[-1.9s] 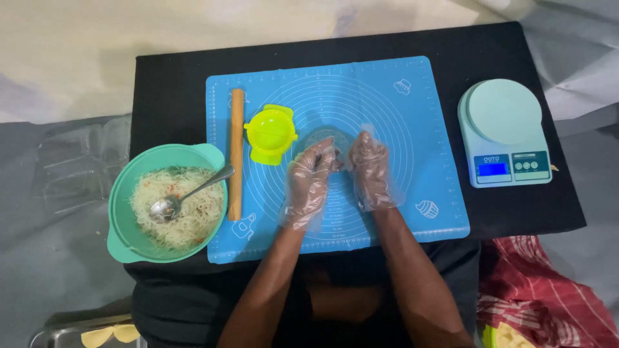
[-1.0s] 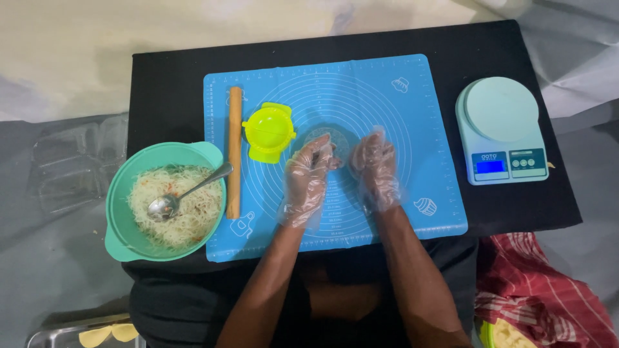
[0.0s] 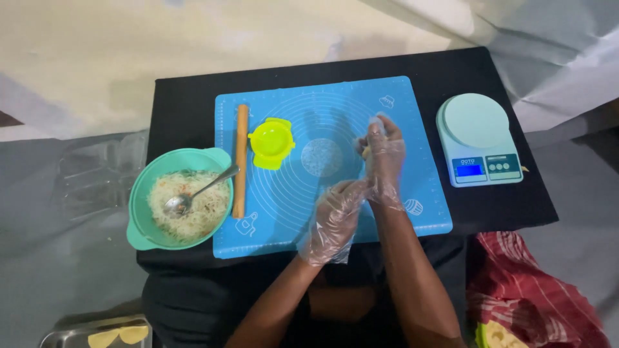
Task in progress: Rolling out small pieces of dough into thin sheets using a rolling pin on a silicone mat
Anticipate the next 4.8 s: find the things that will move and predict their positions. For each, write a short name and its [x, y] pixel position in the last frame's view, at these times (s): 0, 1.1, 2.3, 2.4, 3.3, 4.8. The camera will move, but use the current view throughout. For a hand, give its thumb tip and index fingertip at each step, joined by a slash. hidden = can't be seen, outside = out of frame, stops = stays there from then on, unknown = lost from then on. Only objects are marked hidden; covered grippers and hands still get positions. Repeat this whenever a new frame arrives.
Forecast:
small pale yellow dough piece: [367, 153] hidden [356, 204] [356, 207] [360, 219] [354, 229]
left hand: [355, 207]/[353, 191] [380, 220]/[373, 212] [373, 210]/[359, 197] [366, 211]/[355, 201] [357, 221]/[363, 221] [343, 212]/[346, 217]
right hand: [372, 122]/[379, 118] [379, 135]/[370, 147] [373, 206]/[372, 179] [383, 209]/[383, 184] [351, 231]/[357, 223] [362, 228]/[360, 216]

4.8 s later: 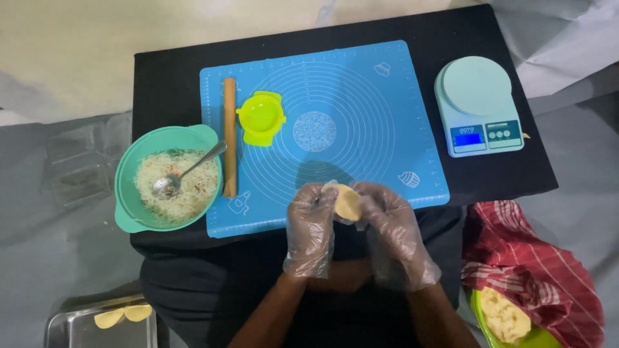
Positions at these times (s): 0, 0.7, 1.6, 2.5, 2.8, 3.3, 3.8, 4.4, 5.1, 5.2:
left hand: [335, 187]/[339, 191] [359, 216]/[350, 203] [359, 198]/[357, 200] [334, 198]/[337, 200] [327, 191]/[338, 194] [341, 203]/[341, 206] [352, 206]/[349, 202] [336, 192]/[336, 191] [333, 185]/[333, 185] [329, 190]/[331, 187]
right hand: [355, 202]/[353, 190] [370, 193]/[369, 202] [352, 206]/[356, 199] [337, 218]/[340, 200] [345, 212]/[348, 213] [346, 196]/[348, 195] [350, 190]/[349, 185] [341, 203]/[347, 203] [350, 186]/[344, 177] [335, 204]/[339, 195]

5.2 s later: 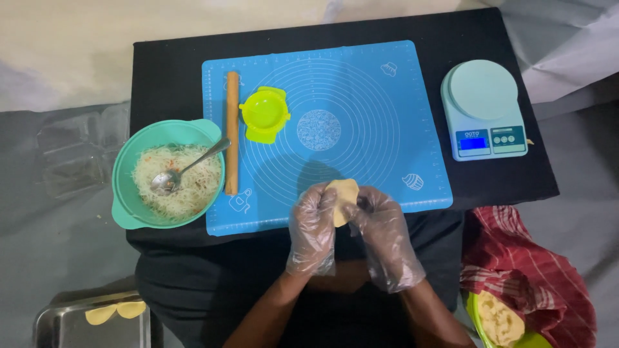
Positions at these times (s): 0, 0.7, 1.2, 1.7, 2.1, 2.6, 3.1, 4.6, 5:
left hand: [334, 190]/[335, 187] [336, 192]/[333, 186] [348, 192]/[339, 181] [336, 187]/[334, 185] [351, 194]/[344, 182] [343, 195]/[343, 200] [361, 203]/[346, 180] [343, 196]/[344, 190] [351, 197]/[344, 188]
right hand: [340, 205]/[344, 196] [335, 210]/[342, 197] [340, 193]/[345, 190] [353, 179]/[341, 174] [345, 203]/[347, 201] [348, 199]/[348, 200] [353, 208]/[342, 200] [351, 199]/[353, 197] [342, 200]/[348, 192]

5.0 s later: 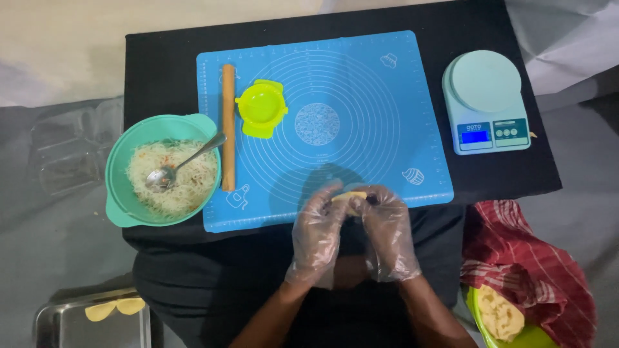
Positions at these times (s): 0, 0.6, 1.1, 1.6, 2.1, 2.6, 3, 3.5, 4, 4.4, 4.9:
small pale yellow dough piece: [350, 199] [350, 200] [346, 200] [347, 198] [350, 204] [346, 205] [340, 203] [346, 206] [345, 197] [342, 199] [321, 127]
left hand: [350, 193]/[344, 183] [347, 193]/[348, 190] [349, 193]/[346, 190] [348, 191]/[347, 187] [350, 190]/[345, 186] [350, 202]/[342, 192] [339, 193]/[338, 190] [357, 200]/[346, 185] [349, 192]/[343, 180] [340, 186]/[339, 185] [312, 142]/[309, 120]
right hand: [342, 196]/[347, 187] [338, 196]/[345, 193] [348, 211]/[350, 185] [354, 200]/[352, 180] [367, 193]/[353, 179] [341, 194]/[337, 193] [342, 197]/[343, 193] [348, 194]/[346, 194] [344, 202]/[348, 195] [342, 187]/[342, 187] [322, 120]/[325, 114]

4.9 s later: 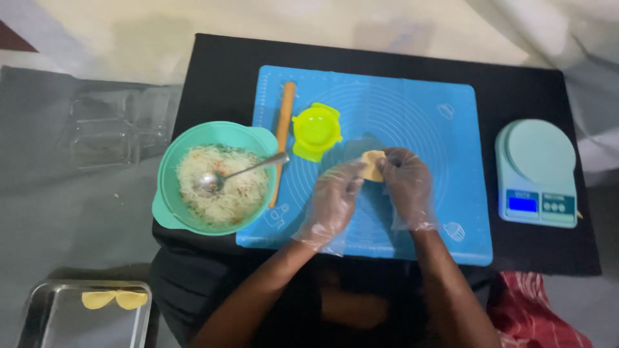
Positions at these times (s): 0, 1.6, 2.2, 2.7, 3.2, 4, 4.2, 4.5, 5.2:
wooden rolling pin: [280, 144] [279, 119] [274, 86] [397, 107] [395, 164] [390, 164] [392, 162] [395, 160] [393, 157]
lime green dumpling mold: [316, 130] [316, 130] [309, 106] [307, 101] [291, 96] stops
left hand: [367, 180]/[370, 159] [346, 176]/[353, 143] [345, 166]/[325, 119] [336, 149]/[327, 116] [322, 127]/[327, 100] [354, 143]/[360, 108] [357, 138]/[363, 103] [359, 133]/[367, 98] [370, 121]/[365, 92]
right hand: [380, 161]/[382, 154] [284, 75]/[282, 74] [313, 19]/[305, 20] [426, 134]/[432, 123] [421, 182]/[432, 180] [403, 147]/[411, 126] [404, 143]/[408, 121] [408, 134]/[411, 118] [413, 134]/[401, 104]

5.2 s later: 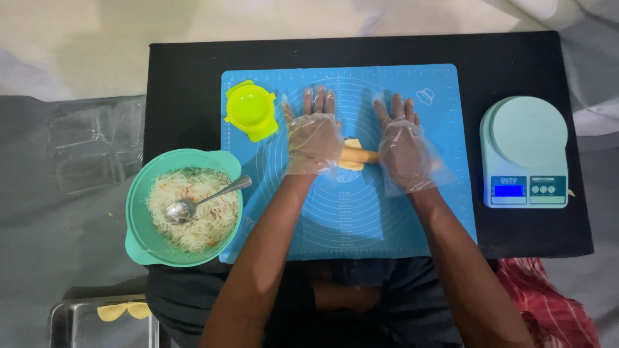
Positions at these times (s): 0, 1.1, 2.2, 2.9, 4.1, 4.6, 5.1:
wooden rolling pin: [368, 157] [365, 154] [366, 140] [368, 130] [368, 143] [368, 140] [369, 132]
left hand: [338, 124]/[330, 92] [367, 156]/[344, 111] [351, 124]/[340, 99] [344, 98]/[334, 68] [352, 125]/[356, 109] [351, 142]/[355, 135] [354, 138]/[359, 108]
right hand: [388, 130]/[372, 99] [372, 124]/[362, 93] [381, 105]/[372, 64] [386, 81]/[379, 51] [380, 113]/[383, 78] [376, 106]/[385, 69] [377, 92]/[389, 56]

